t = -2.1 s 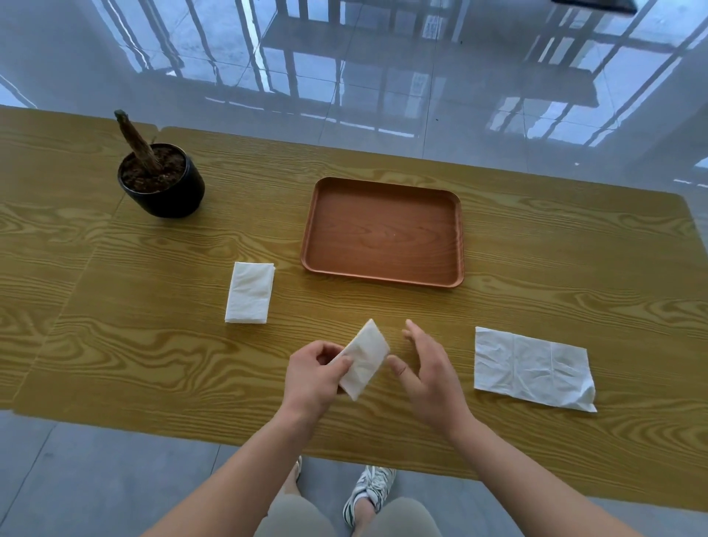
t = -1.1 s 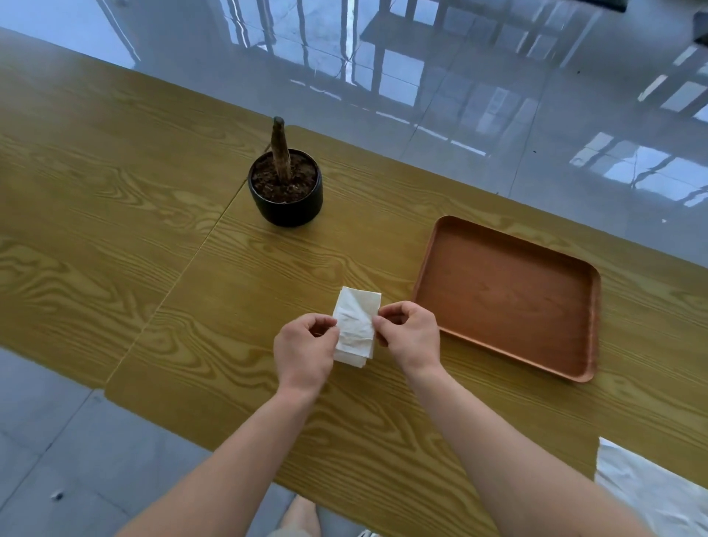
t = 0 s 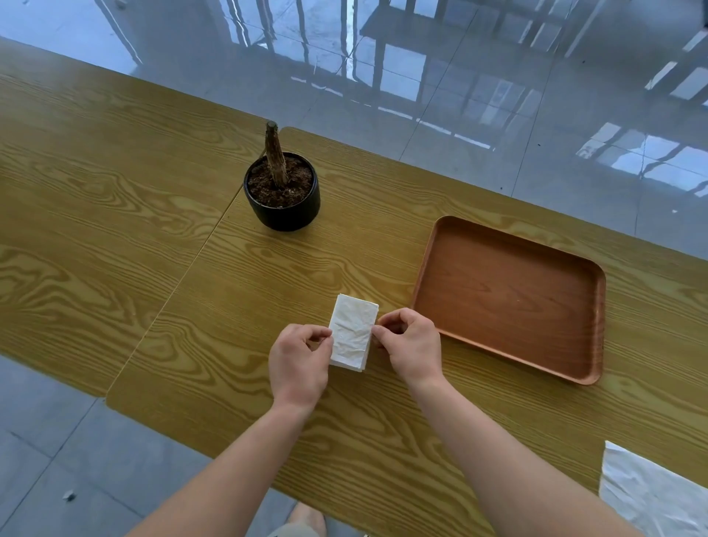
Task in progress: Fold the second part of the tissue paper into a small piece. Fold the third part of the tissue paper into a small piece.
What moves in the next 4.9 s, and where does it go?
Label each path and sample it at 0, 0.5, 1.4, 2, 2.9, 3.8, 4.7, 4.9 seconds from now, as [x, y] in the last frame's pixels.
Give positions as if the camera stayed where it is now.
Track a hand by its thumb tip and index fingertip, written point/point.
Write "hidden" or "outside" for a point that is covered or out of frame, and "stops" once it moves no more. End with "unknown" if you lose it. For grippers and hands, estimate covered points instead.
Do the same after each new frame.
white tissue sheet: [655, 496] [655, 496] [655, 496] [647, 495] [523, 434] [474, 417] [473, 419] [459, 417]
left hand: [332, 337]/[332, 333] [331, 349]/[334, 331] [557, 485]/[566, 439] outside/[614, 495] [503, 511]/[502, 459] [495, 490]/[502, 440] [493, 501]/[496, 448] [469, 491]/[467, 444]
right hand: [372, 329]/[377, 327] [402, 346]/[402, 343] [635, 526]/[639, 507] outside/[668, 526] [564, 508]/[545, 474] [548, 462]/[558, 459] [541, 454]/[549, 448] [511, 459]/[518, 441]

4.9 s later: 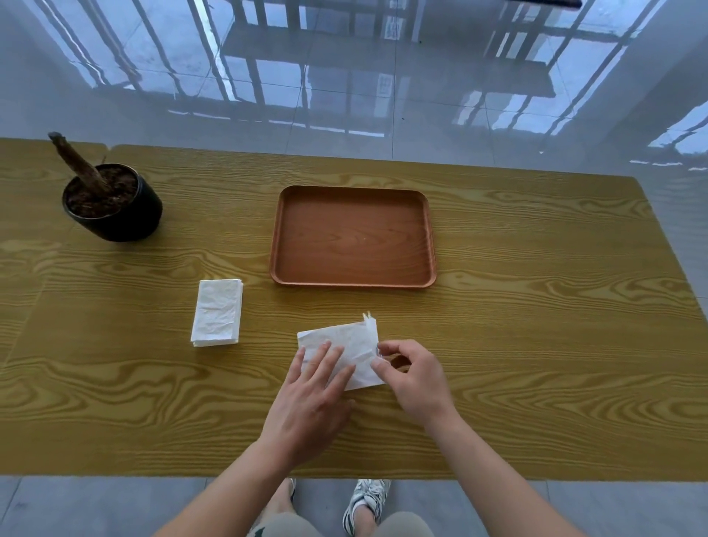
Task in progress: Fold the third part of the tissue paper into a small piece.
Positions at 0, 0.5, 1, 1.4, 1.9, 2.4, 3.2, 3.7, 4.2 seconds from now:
white tissue sheet: [342, 352] [339, 352] [338, 354] [340, 358] [346, 355] [358, 366] [353, 374] [354, 392] [352, 396]
left hand: [350, 403]/[346, 369] [342, 392]/[345, 358] [347, 417]/[364, 373] [338, 423]/[359, 380] [337, 419]/[342, 378] [347, 421]/[342, 384] [337, 431]/[333, 385] [336, 439]/[330, 393] [328, 429]/[326, 387]
right hand: [372, 362]/[377, 347] [365, 384]/[362, 364] [378, 403]/[369, 379] [376, 408]/[369, 384] [391, 391]/[383, 363] [379, 410]/[387, 411] [370, 344]/[368, 342] [386, 369]/[372, 372] [384, 388]/[375, 389]

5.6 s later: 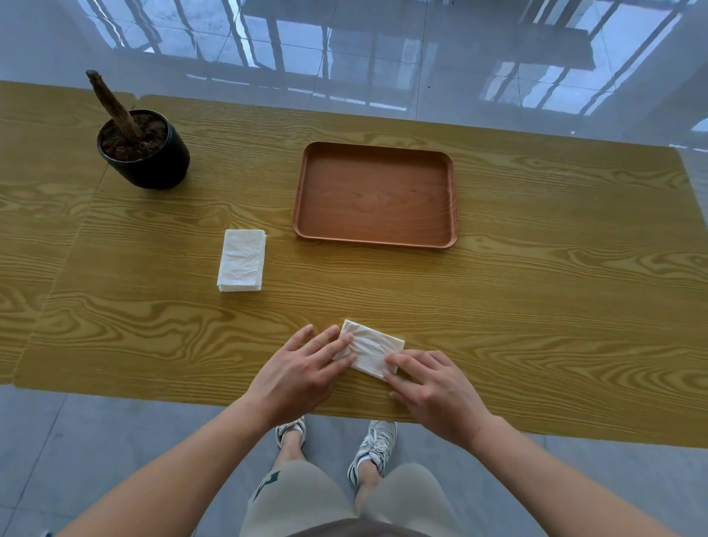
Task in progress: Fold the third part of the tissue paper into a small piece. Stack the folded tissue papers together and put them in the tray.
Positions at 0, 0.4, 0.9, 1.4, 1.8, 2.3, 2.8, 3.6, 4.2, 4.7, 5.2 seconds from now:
white tissue sheet: [371, 349] [375, 351] [374, 355] [368, 354] [358, 350] [310, 304] [268, 274] [242, 255] [242, 258] [241, 258] [245, 268]
left hand: [333, 376]/[351, 352] [370, 384]/[363, 326] [368, 387]/[359, 330] [357, 408]/[364, 358] [351, 372]/[348, 363] [307, 309]/[314, 302] [257, 276]/[253, 262] [224, 249]/[226, 247] [224, 251]/[226, 248] [239, 255]/[215, 254] [242, 271]/[222, 256]
right hand: [396, 387]/[389, 372] [391, 383]/[386, 373] [386, 389]/[389, 341] [383, 358]/[389, 340] [379, 345]/[379, 335] [319, 342]/[320, 320] [286, 267]/[288, 267] [259, 251]/[259, 252] [260, 255]/[260, 255] [237, 226]/[244, 219] [256, 253]/[259, 245]

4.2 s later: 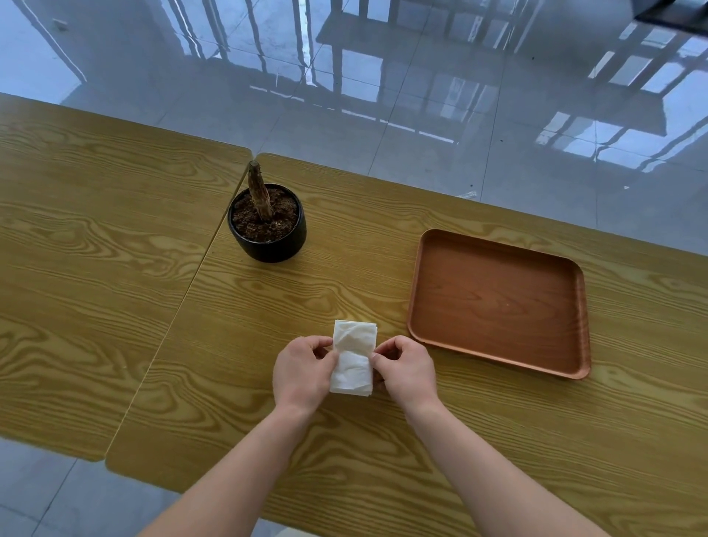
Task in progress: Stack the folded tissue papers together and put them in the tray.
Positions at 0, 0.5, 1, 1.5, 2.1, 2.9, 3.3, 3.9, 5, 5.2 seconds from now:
white tissue sheet: [353, 357] [353, 356] [353, 366] [355, 371] [361, 369] [428, 352] [463, 304] [461, 278] [460, 260] [459, 257]
left hand: [337, 347]/[336, 341] [354, 357]/[321, 343] [353, 374]/[329, 347] [352, 377]/[332, 349] [349, 388]/[346, 378] [410, 363]/[404, 350] [455, 325]/[442, 318] [441, 288]/[439, 278] [440, 254]/[437, 242] [448, 258]/[438, 244]
right hand: [371, 354]/[373, 356] [354, 323]/[358, 310] [365, 349]/[368, 340] [371, 364]/[375, 353] [369, 376]/[371, 326] [451, 331]/[453, 330] [490, 279]/[486, 286] [477, 281]/[478, 274] [479, 268]/[477, 280] [478, 267]/[476, 277]

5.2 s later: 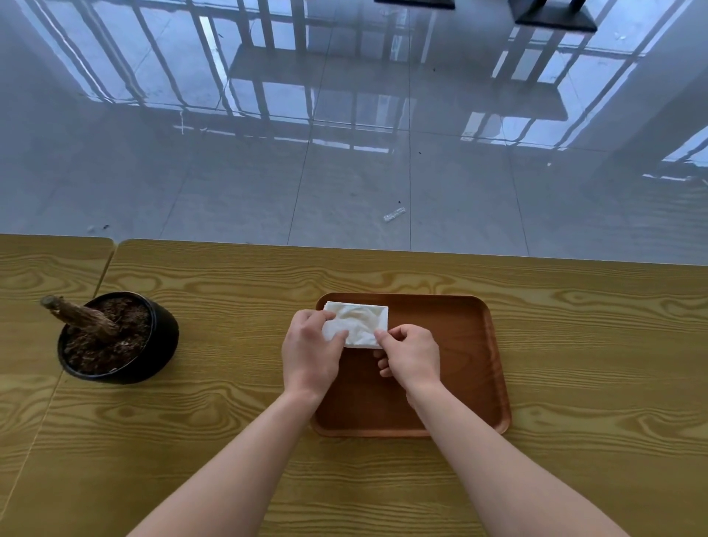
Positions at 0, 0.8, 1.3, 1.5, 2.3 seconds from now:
left hand: [343, 330]/[332, 314] [331, 347]/[331, 336] [329, 349]/[328, 340] [328, 344]/[328, 339] [328, 349]/[329, 325]
right hand: [380, 330]/[379, 343] [378, 344]/[395, 338] [379, 344]/[393, 338] [378, 340]/[390, 339] [384, 340]/[393, 343]

